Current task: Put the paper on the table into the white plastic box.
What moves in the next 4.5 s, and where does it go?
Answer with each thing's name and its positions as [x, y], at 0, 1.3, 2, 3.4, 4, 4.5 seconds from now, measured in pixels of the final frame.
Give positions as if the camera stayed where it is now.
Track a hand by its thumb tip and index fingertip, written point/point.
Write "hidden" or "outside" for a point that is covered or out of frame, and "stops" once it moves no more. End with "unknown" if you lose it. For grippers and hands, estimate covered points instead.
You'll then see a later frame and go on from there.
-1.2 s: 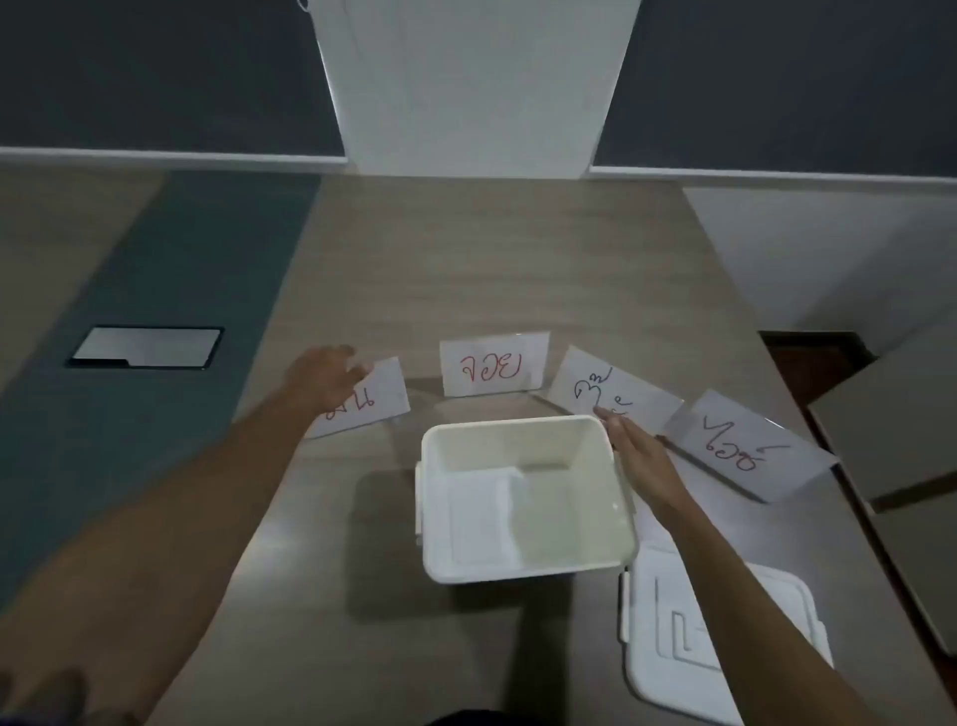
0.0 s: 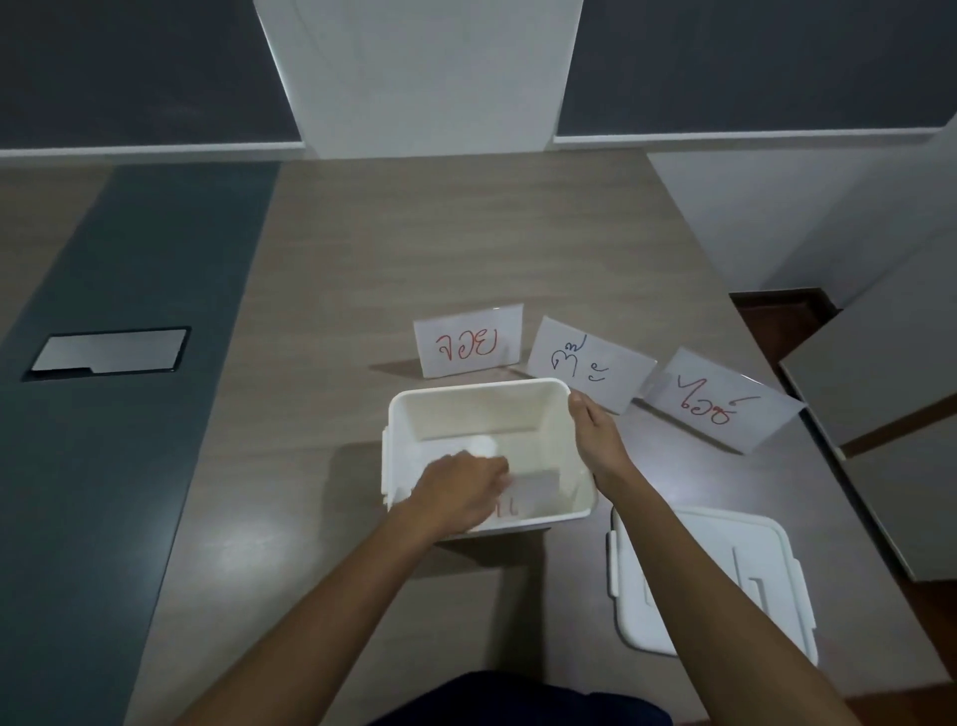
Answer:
white paper card with red word จอย: [470, 341] [473, 296] [488, 515] hidden hidden hidden
white paper card with dark word ต๊ะ: [588, 364] [588, 364] [588, 364] [493, 410] hidden hidden
white plastic box: [487, 457] [482, 469] [485, 461] [505, 440] [523, 435] [535, 432]
left hand: [509, 468]/[494, 482] [456, 282]/[452, 282] [508, 477]/[481, 530] [411, 419]/[414, 385] [433, 408]/[440, 374] [450, 400]/[458, 368]
right hand: [573, 396]/[556, 391] [572, 397]/[551, 399] [572, 396]/[552, 395] [531, 395]/[517, 382] [603, 379]/[602, 366] [729, 391]/[734, 378]

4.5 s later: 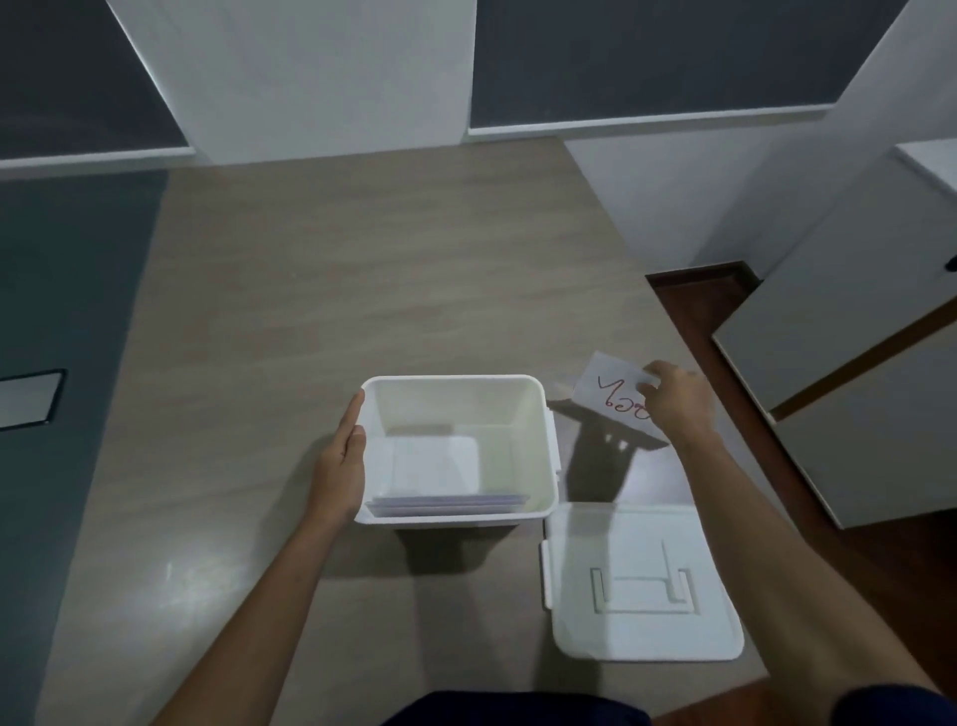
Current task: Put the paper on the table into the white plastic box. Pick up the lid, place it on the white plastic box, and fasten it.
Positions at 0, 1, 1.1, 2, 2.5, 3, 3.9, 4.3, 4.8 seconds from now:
white paper card with red word ไอซ์: [631, 397] [434, 509] [435, 505] hidden hidden hidden hidden hidden hidden
white plastic box: [456, 451] [462, 456] [464, 455] [462, 466] [462, 466] [462, 466] [462, 466] [439, 488] [435, 479]
white plastic lid with handle: [640, 581] [640, 581] [640, 581] [640, 581] [671, 586] [695, 496] [458, 440] [437, 434] [433, 436]
left hand: [358, 430]/[364, 393] [361, 428]/[367, 393] [362, 427]/[368, 392] [653, 526]/[644, 489] [628, 582]/[592, 565] [654, 487]/[622, 437] [398, 435]/[361, 427] [372, 440]/[350, 455] [357, 439]/[321, 429]
right hand: [646, 386]/[651, 372] [421, 480]/[443, 518] [423, 470]/[432, 500] [674, 569]/[710, 535] [739, 597]/[778, 593] [763, 516]/[785, 514] [513, 426]/[558, 428] [492, 411]/[534, 420] [496, 411]/[528, 405]

